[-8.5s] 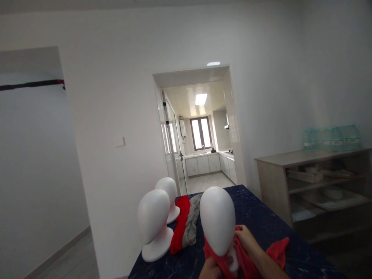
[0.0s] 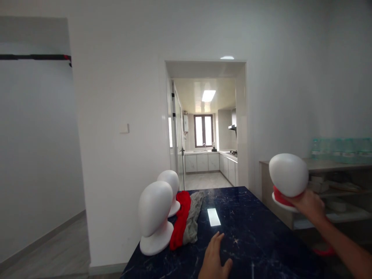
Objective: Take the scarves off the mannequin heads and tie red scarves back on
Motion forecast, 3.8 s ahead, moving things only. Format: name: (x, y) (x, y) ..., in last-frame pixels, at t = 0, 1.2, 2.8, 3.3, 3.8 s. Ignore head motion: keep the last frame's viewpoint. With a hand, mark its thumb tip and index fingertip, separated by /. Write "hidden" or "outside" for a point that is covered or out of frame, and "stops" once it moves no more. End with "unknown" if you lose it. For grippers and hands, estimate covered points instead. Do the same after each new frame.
white mannequin head: (156, 216) (156, 216) (150, 211) (182, 222) (216, 232)
left hand: (228, 266)/(223, 235) (230, 271)/(228, 250) (156, 226)/(143, 216) unknown

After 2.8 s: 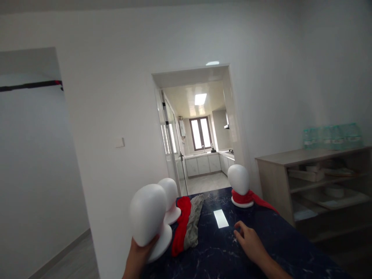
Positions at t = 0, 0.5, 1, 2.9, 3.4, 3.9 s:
white mannequin head: (149, 221) (181, 227) (214, 233) stops
bright red scarf: (181, 225) (181, 225) (181, 225) hidden hidden (186, 270)
right hand: (236, 230)/(234, 230) (236, 229)/(235, 233) (237, 229)/(235, 233) (240, 255)/(248, 267) unknown

